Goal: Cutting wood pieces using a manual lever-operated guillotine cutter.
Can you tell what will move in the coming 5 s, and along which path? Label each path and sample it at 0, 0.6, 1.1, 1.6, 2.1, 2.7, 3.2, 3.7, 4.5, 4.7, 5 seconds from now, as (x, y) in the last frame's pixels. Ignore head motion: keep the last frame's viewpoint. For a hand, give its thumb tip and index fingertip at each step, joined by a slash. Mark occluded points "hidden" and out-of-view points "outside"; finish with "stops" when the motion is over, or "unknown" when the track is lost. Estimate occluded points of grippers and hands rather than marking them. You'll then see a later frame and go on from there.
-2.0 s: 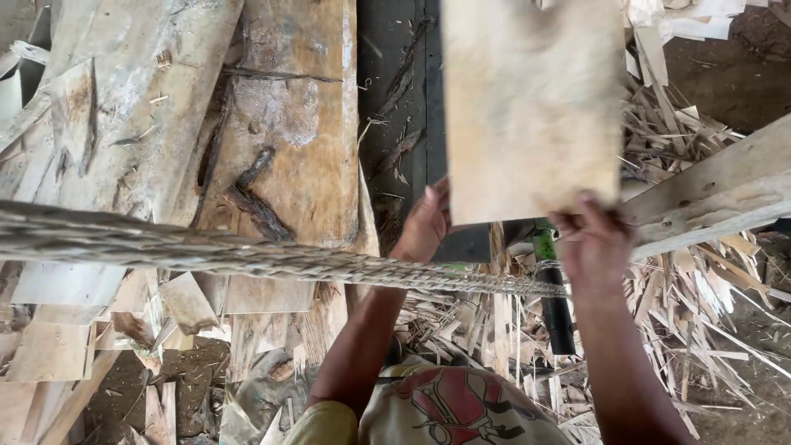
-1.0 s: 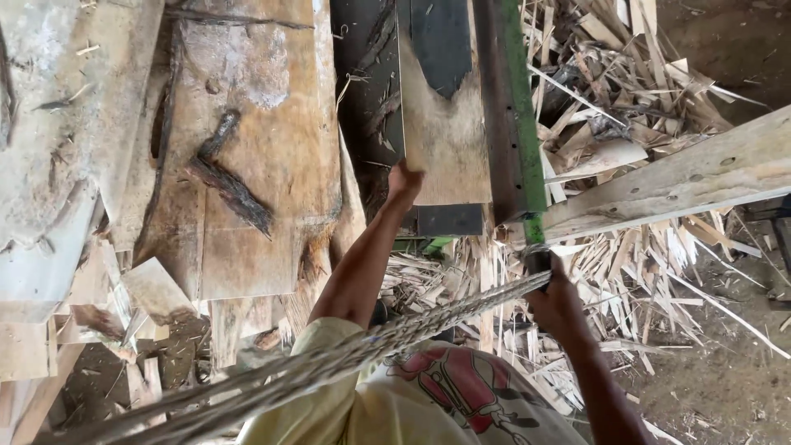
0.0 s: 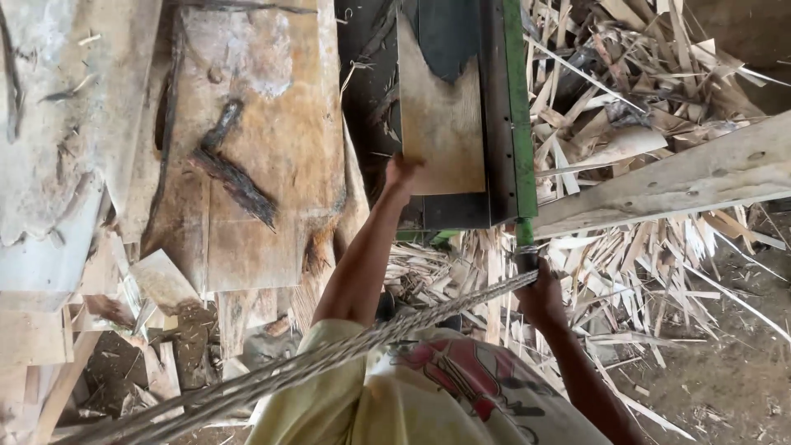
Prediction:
small notched veneer piece: (441, 130) (430, 137) (422, 122) (423, 118) (430, 125) (424, 119) (401, 137) (389, 228) hidden hidden hidden
green guillotine blade lever with black handle: (510, 130) (516, 131) (514, 123) (511, 123) (510, 121) (496, 106) (488, 113) (360, 188) stops
left hand: (422, 161)/(416, 155) (362, 163)/(369, 155) (386, 162)/(347, 146) (362, 116)/(353, 98) (365, 123)/(359, 105) (368, 115)/(358, 107) (372, 173)/(358, 153) (371, 270)/(371, 266) outside (49, 311)/(57, 281) (239, 320)/(236, 301)
right hand: (515, 277)/(524, 264) (519, 287)/(535, 261) (521, 274)/(534, 248) (524, 271)/(539, 243) (542, 265)/(546, 239) (502, 264)/(512, 252) (515, 264)/(522, 253) (485, 260)/(476, 259) (367, 320)/(362, 306) (325, 336)/(320, 319) (309, 339)/(315, 320)

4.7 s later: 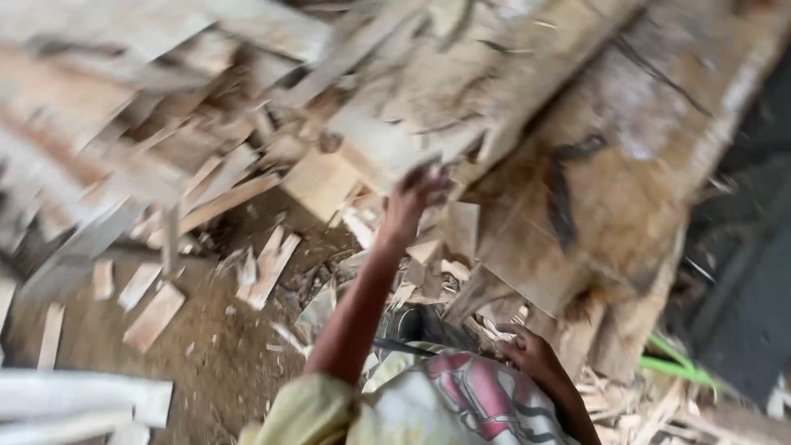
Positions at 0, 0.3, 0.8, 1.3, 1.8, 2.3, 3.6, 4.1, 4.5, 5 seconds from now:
dark bent bark strip: (559, 179) (559, 179) (559, 179) (559, 179) (540, 161) (780, 204) hidden hidden hidden hidden
large tan veneer sheet: (606, 155) (606, 155) (606, 155) (606, 155) (606, 155) (606, 155) (622, 184) (631, 199) outside (765, 239)
left hand: (434, 174)/(437, 157) (464, 278)/(469, 262) (469, 290)/(464, 263) (466, 273)/(463, 261) (469, 272)/(467, 260) (464, 267)/(464, 269) (435, 244)/(422, 216) (451, 284)/(447, 274) (522, 339)/(525, 336) (557, 265)/(600, 288)
right hand: (500, 347)/(498, 329) (491, 339)/(499, 328) (505, 340)/(513, 330) (521, 316)/(536, 306) (532, 238)/(541, 223) (726, 274)/(725, 278) (608, 307)/(611, 302) (604, 309)/(632, 313) (708, 407)/(708, 408) (609, 314)/(611, 308)

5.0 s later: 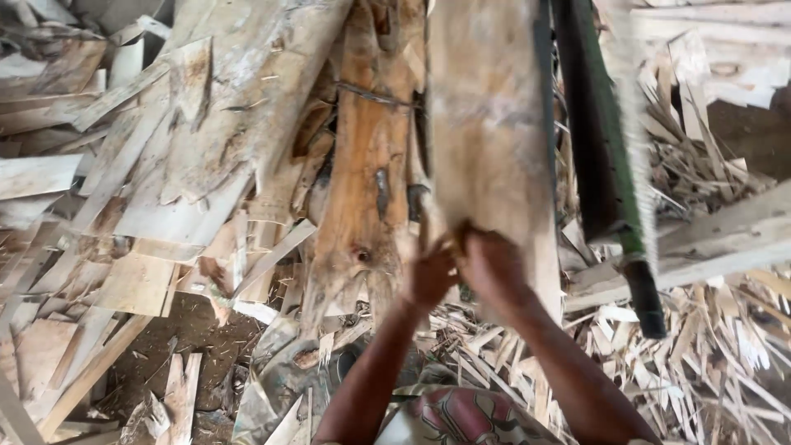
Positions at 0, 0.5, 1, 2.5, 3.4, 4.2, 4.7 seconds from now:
green guillotine blade lever with black handle: (599, 142) (599, 142) (599, 142) (624, 159) (603, 175) (595, 180) (633, 177)
large tan veneer sheet: (488, 136) (498, 193) (505, 197) (515, 215) (512, 180) (508, 176) (505, 167)
left hand: (409, 236)/(454, 231) (422, 256)/(442, 264) (449, 284)/(449, 276) (482, 294)/(479, 290) (486, 240)/(480, 236) (478, 243)/(473, 234) (482, 245)/(477, 239)
right hand: (459, 246)/(459, 241) (560, 325)/(585, 311) (578, 326)/(586, 317) (646, 314)/(649, 295) (610, 320)/(621, 296) (589, 325)/(595, 312) (635, 288)/(634, 280)

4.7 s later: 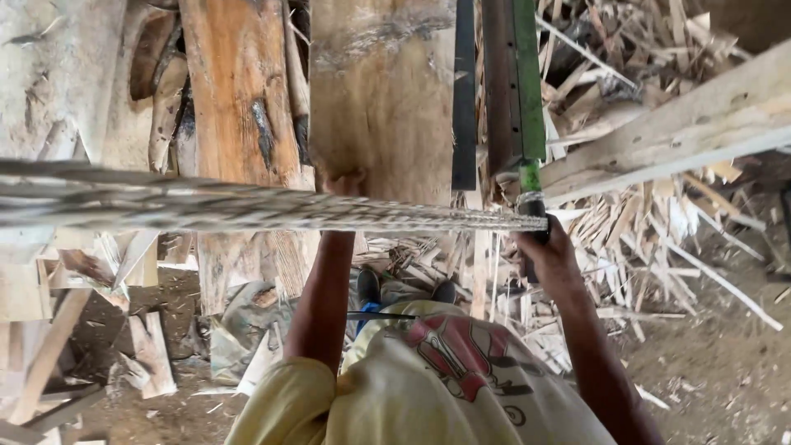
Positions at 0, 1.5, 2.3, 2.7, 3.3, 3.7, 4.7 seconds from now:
green guillotine blade lever with black handle: (515, 99) (472, 125) stops
large tan veneer sheet: (383, 93) (391, 115) (340, 127) (340, 127) (371, 89) (362, 131) (341, 108)
narrow tapered veneer strip: hidden (621, 167) (202, 169) (201, 200) stops
left hand: (374, 191)/(371, 183) (383, 224)/(351, 207) (286, 236)/(295, 226) (345, 265)/(339, 248) (394, 271)/(386, 219) (378, 255)/(381, 219) (397, 267)/(383, 226)
right hand: (515, 237)/(521, 223) (588, 308)/(590, 297) (460, 183)/(439, 148) (588, 261)/(578, 257) (454, 239)/(453, 243) (458, 236)/(452, 237) (416, 221)/(422, 219)

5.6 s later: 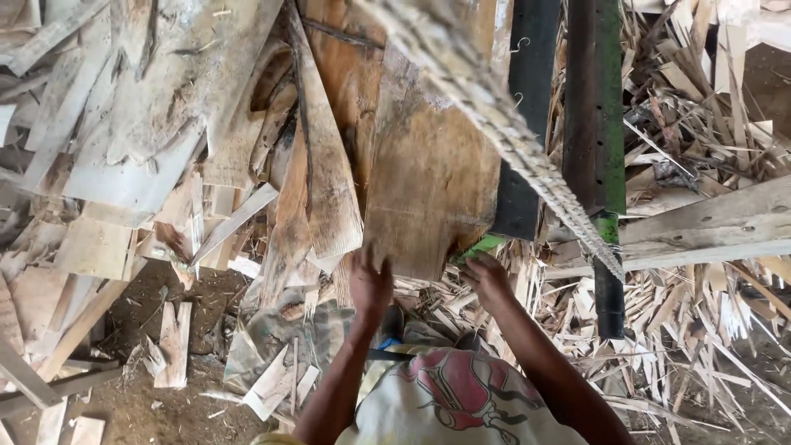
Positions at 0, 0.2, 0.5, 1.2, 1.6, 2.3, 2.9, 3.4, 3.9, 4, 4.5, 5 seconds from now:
green guillotine blade lever with black handle: (595, 130) (595, 130) (595, 130) (595, 130) (639, 130) (643, 122) (622, 122) (591, 138) (613, 137) (617, 136) (622, 111) (585, 163)
large tan veneer sheet: (439, 142) (442, 135) (453, 133) (487, 156) (499, 161) (509, 139) (509, 132) (507, 126) (489, 115) (486, 113) (476, 135) (485, 130)
left hand: (390, 257)/(380, 242) (382, 258)/(355, 235) (383, 236)/(381, 232) (419, 261)/(416, 241) (433, 271)/(428, 245) (448, 239)/(435, 211) (451, 212)/(441, 190) (448, 212)/(450, 192) (430, 192)/(423, 172) (424, 205)/(418, 187) (411, 226)/(416, 207) (438, 216)/(440, 210)
right hand: (468, 258)/(468, 253) (464, 243)/(460, 241) (469, 224)/(472, 221) (493, 275)/(489, 276) (649, 291)/(615, 279) (595, 296)/(617, 261) (585, 295)/(603, 279) (547, 299)/(562, 289) (579, 290)/(591, 274) (579, 290)/(592, 273) (626, 282)/(612, 268) (516, 272)/(508, 259)

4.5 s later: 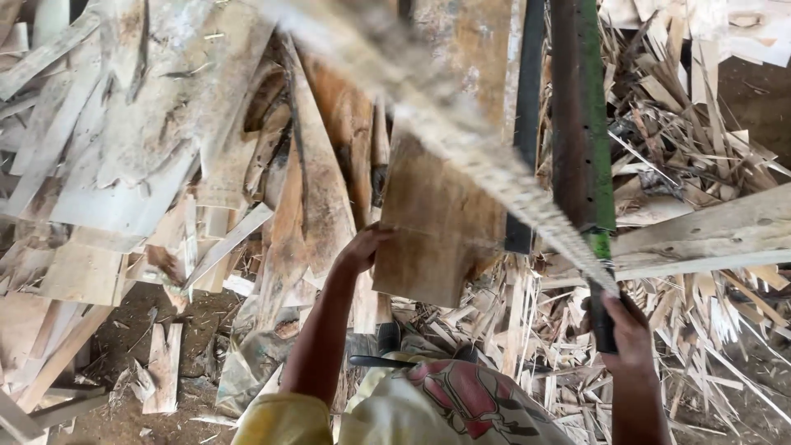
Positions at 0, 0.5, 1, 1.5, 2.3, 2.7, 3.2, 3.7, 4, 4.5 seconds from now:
green guillotine blade lever with black handle: (583, 136) (562, 178) stops
large tan veneer sheet: (451, 155) (458, 151) (453, 153) (346, 167) outside stops
narrow tapered veneer strip: (319, 173) (319, 173) (319, 173) (319, 173) (319, 173) (319, 173) (319, 173) (301, 220) (300, 215) (325, 230)
left hand: (392, 244)/(397, 225) (417, 234)/(420, 228) (421, 227)/(408, 203) (351, 261)/(333, 237) outside/(19, 398) (254, 330)/(248, 312) (360, 311)/(335, 280) (357, 285)/(320, 262) (363, 281)/(328, 258) (345, 298)/(351, 278)
right hand: (601, 299)/(588, 284) (496, 289)/(488, 275) (477, 303)/(480, 288) (450, 302)/(450, 271) outside (292, 346)/(283, 329) (405, 339)/(401, 326) (422, 339)/(417, 331) (418, 338)/(414, 330) (436, 340)/(430, 332)

